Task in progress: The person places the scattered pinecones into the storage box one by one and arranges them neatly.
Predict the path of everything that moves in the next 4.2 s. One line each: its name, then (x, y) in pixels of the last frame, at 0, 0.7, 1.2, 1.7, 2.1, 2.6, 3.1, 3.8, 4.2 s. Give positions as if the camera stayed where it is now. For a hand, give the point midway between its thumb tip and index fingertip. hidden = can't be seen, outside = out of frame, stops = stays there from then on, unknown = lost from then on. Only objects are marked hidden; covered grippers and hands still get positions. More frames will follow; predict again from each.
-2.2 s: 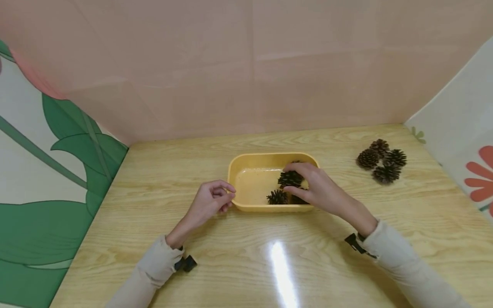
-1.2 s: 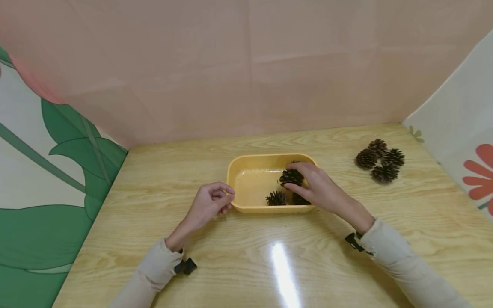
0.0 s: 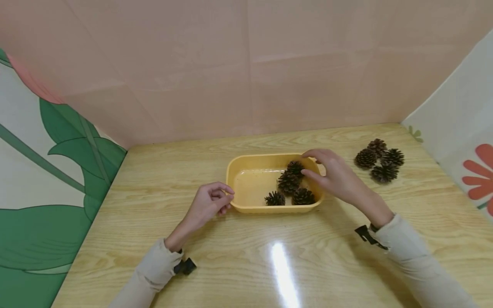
brown pinecone: (384, 173) (384, 173) (384, 173) (384, 173) (384, 173) (384, 173) (384, 173) (381, 171) (377, 157)
right hand: (310, 164) (327, 155) (340, 150) (355, 148) (366, 147) (375, 156) (381, 155) (384, 155) (378, 151)

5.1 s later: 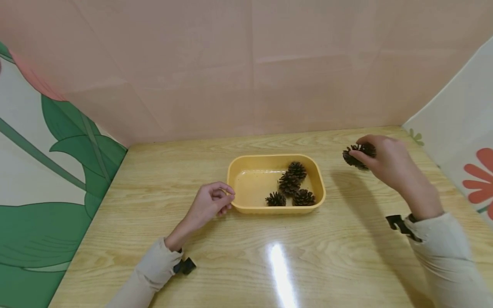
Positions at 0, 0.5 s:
brown pinecone: (357, 155) (336, 156)
right hand: (363, 147) (342, 150)

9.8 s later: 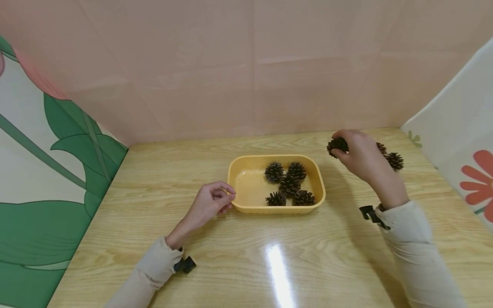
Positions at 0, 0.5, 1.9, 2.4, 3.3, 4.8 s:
round brown pinecone: (338, 147) (327, 150) (303, 157) (294, 161) (283, 173) (267, 185)
right hand: (342, 145) (331, 149) (308, 156) (298, 160) (284, 172) (274, 184)

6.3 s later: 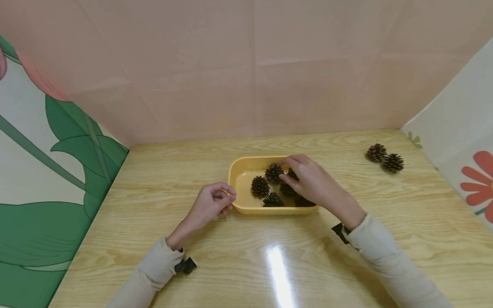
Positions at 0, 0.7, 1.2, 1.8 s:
right hand: (288, 171) (308, 156) (325, 147) (348, 139)

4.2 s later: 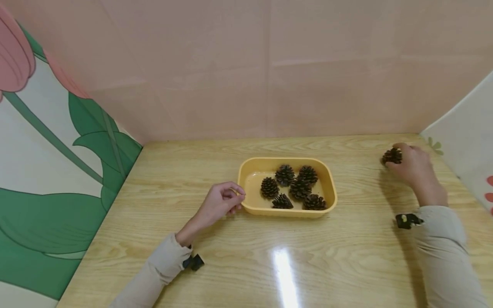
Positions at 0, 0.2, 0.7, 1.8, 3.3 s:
reddish-brown pinecone: (392, 157) (392, 157) (390, 158) (387, 153) (359, 143)
right hand: (402, 153) (400, 154) (399, 154) (396, 148) (368, 140)

